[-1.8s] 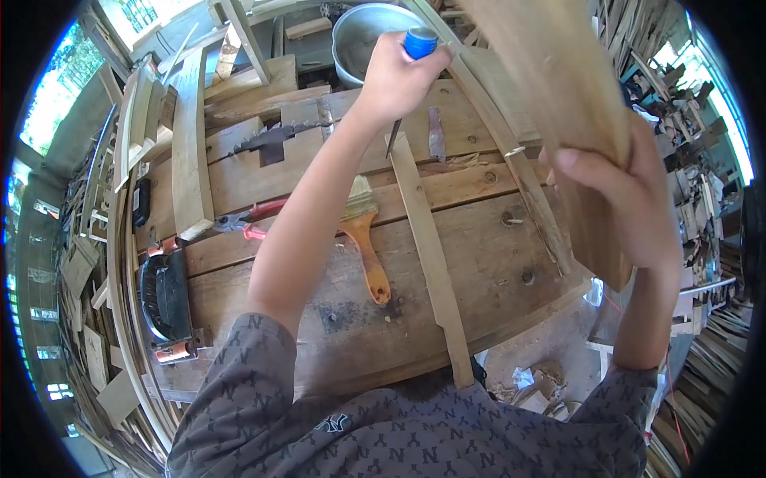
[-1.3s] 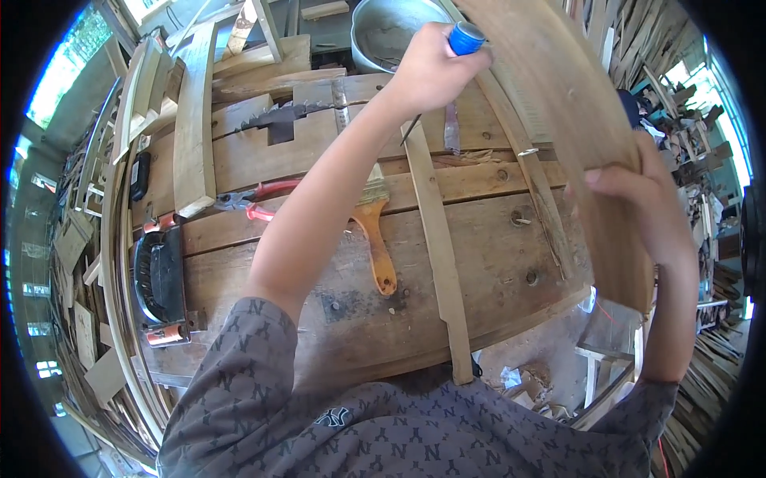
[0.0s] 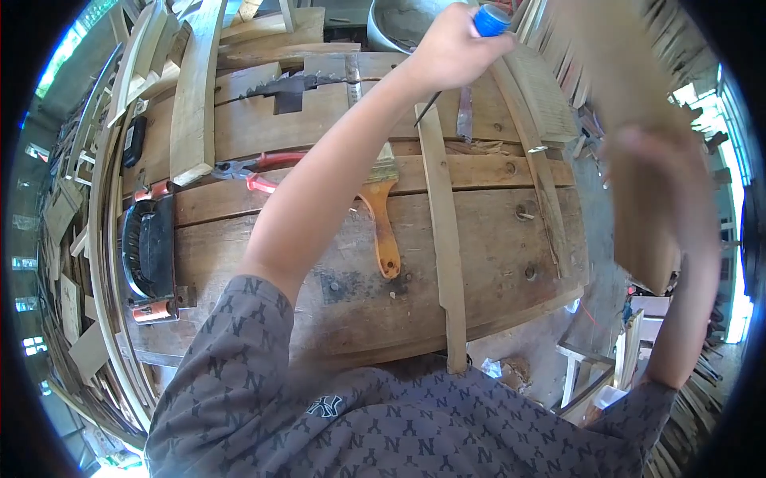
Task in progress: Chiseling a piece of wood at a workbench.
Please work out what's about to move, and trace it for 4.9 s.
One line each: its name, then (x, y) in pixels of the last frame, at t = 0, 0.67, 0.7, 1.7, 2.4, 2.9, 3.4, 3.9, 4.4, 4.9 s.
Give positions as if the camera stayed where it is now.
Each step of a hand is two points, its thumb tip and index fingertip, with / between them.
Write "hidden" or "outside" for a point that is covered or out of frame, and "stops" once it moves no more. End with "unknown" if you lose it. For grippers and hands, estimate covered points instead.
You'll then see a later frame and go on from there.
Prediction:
blue-handled chisel: (456, 69) (460, 68) (451, 68) (451, 71) (458, 66) (457, 71) (450, 67) (439, 82) (434, 92) (431, 91)
wide wooden plank: (637, 108) (681, 119) (648, 101) (638, 98) (681, 96) (597, 127) (484, 174) (476, 186) stops
left hand: (507, 47)/(492, 54) (519, 47)/(503, 54) (512, 44)/(497, 51) (502, 45)/(479, 56) (508, 43)/(492, 50) (512, 46)/(491, 58) (507, 41)/(490, 48) (506, 25)/(492, 39) (499, 19)/(482, 36) (496, 16)/(477, 31)
right hand: (628, 132)/(622, 116) (665, 129)/(652, 121) (641, 134)/(636, 122) (631, 104)/(625, 105) (653, 101)/(637, 99) (580, 183)/(559, 160) (482, 198)/(460, 163) (475, 199)/(453, 171) (476, 195)/(448, 173) (473, 196)/(447, 174)

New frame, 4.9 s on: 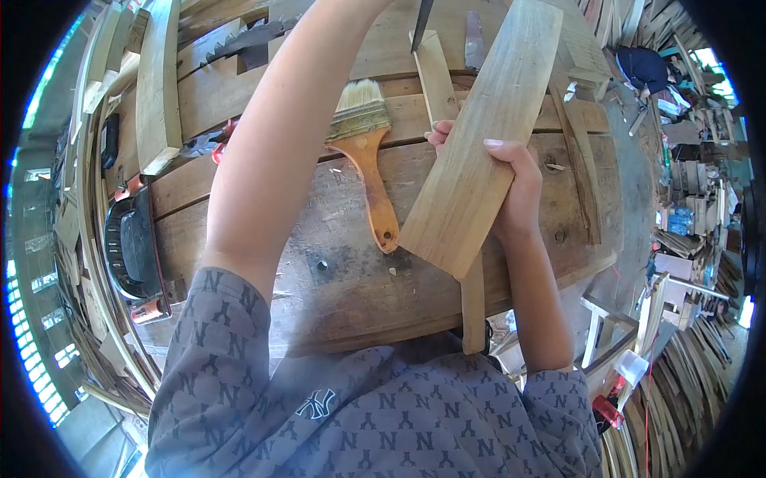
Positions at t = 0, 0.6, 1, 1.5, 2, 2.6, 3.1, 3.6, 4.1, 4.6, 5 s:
blue-handled chisel: (425, 12) (431, 11) (436, 3) outside outside outside outside outside stops
wide wooden plank: (491, 134) (492, 136) (491, 133) (491, 133) (639, 52) hidden hidden outside outside outside outside
right hand: (494, 146)/(459, 117) (496, 146)/(460, 117) (494, 146)/(458, 118) (494, 147)/(459, 119) (635, 116)/(596, 63) unknown

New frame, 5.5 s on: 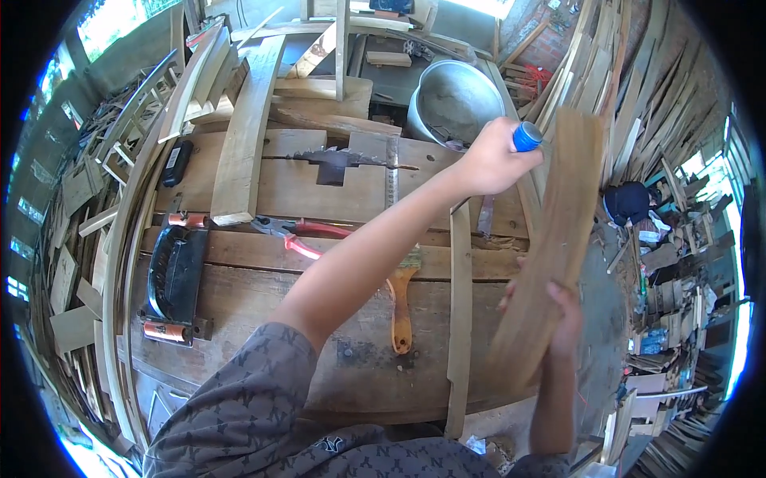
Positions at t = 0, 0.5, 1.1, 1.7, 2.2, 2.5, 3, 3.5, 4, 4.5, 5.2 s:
blue-handled chisel: (492, 172) (488, 169) (482, 162) (487, 157) (487, 157) (492, 160) (498, 166) (500, 171) (505, 170) (504, 173) (499, 181)
wide wooden plank: (554, 253) (498, 270) (493, 269) (487, 267) (487, 267) (488, 267) (487, 267) (488, 268) (490, 267) (655, 202) (608, 195)
left hand: (538, 158)/(520, 162) (534, 149)/(514, 157) (524, 133)/(514, 146) (525, 123)/(514, 139) (525, 119)/(516, 134) (534, 128)/(518, 144) (546, 146)/(531, 154) (547, 149)/(532, 162) (549, 157)/(533, 165) (548, 166)/(532, 167) (548, 172)/(531, 170)
right hand: (552, 284)/(523, 262) (496, 294)/(474, 270) (490, 293)/(468, 271) (483, 292)/(461, 273) (483, 292)/(460, 273) (485, 291)/(463, 273) (487, 293)/(462, 273) (484, 293)/(463, 273) (487, 292)/(465, 273) (641, 269)/(632, 235) (628, 258)/(636, 223)

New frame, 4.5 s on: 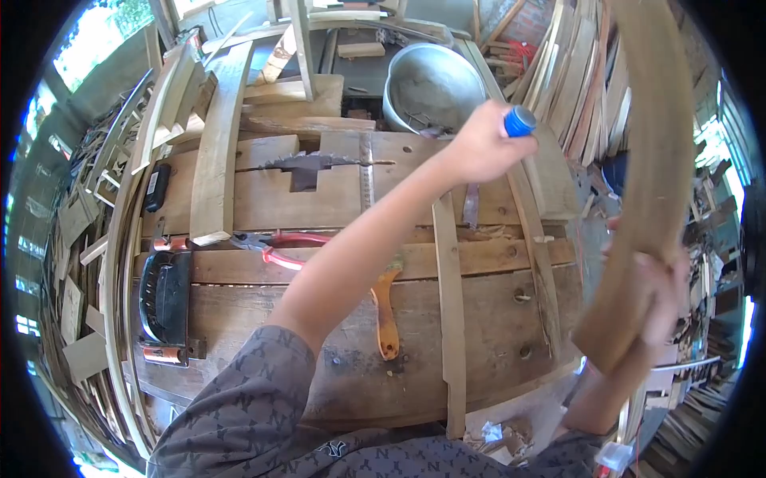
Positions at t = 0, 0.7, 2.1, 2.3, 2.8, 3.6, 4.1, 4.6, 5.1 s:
blue-handled chisel: (481, 158) (477, 167) (464, 146) (468, 144) (474, 147) (481, 148) (480, 149) (479, 154) (477, 145)
wide wooden plank: (653, 179) (600, 173) (479, 263) (478, 264) (478, 264) (485, 266) (669, 200) (601, 184) (647, 166)
left hand: (529, 145)/(512, 148) (531, 153)/(511, 152) (507, 110)/(493, 127) (508, 110)/(492, 128) (517, 117)/(500, 134) (523, 117)/(507, 129) (524, 127)/(509, 134) (527, 134)/(508, 137) (517, 122)/(500, 128)
right hand: (641, 257)/(630, 216) (627, 244)/(634, 203) (474, 301)/(452, 273) (474, 300)/(452, 272) (473, 300)/(451, 271) (477, 301)/(456, 272) (666, 221)/(649, 189) (620, 203)/(617, 181) (639, 193)/(634, 172)

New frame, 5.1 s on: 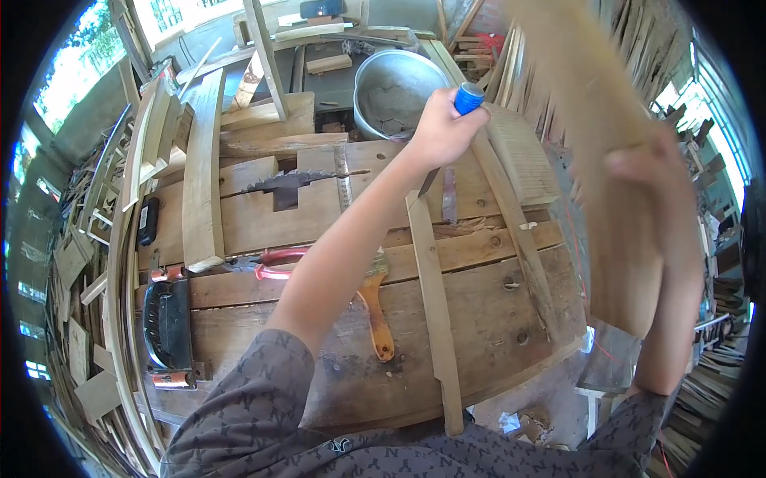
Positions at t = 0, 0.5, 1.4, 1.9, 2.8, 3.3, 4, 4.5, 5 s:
blue-handled chisel: (445, 145) (443, 152) (446, 149) (447, 160) (444, 166) (437, 158) (401, 152) (457, 320) (499, 289)
wide wooden plank: (613, 137) (652, 152) (515, 225) (500, 235) (491, 243) (493, 238) (498, 249) stops
left hand: (483, 116)/(466, 124) (484, 125)/(470, 132) (486, 117)/(475, 127) (487, 118)/(477, 135) (488, 117)/(477, 131) (479, 99)/(471, 116) (433, 110)/(419, 114) (484, 351)/(495, 354) (444, 295)/(424, 258)
right hand: (607, 166)/(602, 146) (646, 121)/(620, 118) (518, 217)/(515, 216) (500, 226)/(498, 239) (497, 229)/(502, 245) (504, 230)/(516, 223) (456, 295)/(438, 279) (466, 318)/(447, 310) (504, 292)/(482, 286)

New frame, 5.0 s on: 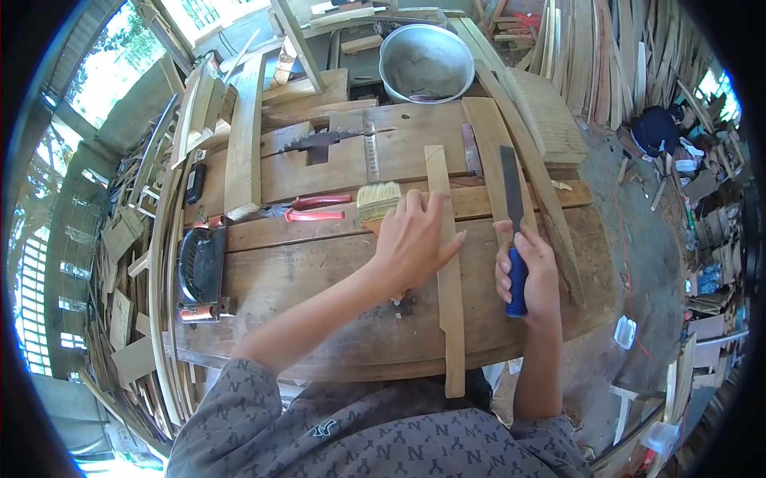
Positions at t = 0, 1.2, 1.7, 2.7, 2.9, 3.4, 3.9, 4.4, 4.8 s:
blue-handled chisel: (515, 232) (457, 251) (450, 237) (457, 219) (457, 219) (451, 216) (458, 202) (454, 204) (459, 210)
thin notched wooden strip: (449, 272) (385, 263) (398, 254) (391, 235) (391, 235) (401, 244) (404, 250) (403, 237) (405, 238)
left hand: (462, 240)/(442, 202) (417, 255)/(406, 187) (444, 224)/(425, 167) (456, 188)/(431, 147) (458, 196)/(433, 133) (453, 192)/(439, 151) (457, 181)/(446, 161) (456, 183)/(436, 129) (458, 189)/(441, 135)
right hand: (519, 235)/(499, 229) (458, 289)/(465, 245) (444, 280)/(455, 233) (449, 277)/(462, 220) (449, 275)/(462, 219) (434, 275)/(452, 219) (446, 260)/(459, 207) (444, 267)/(458, 209) (453, 277)/(466, 214)

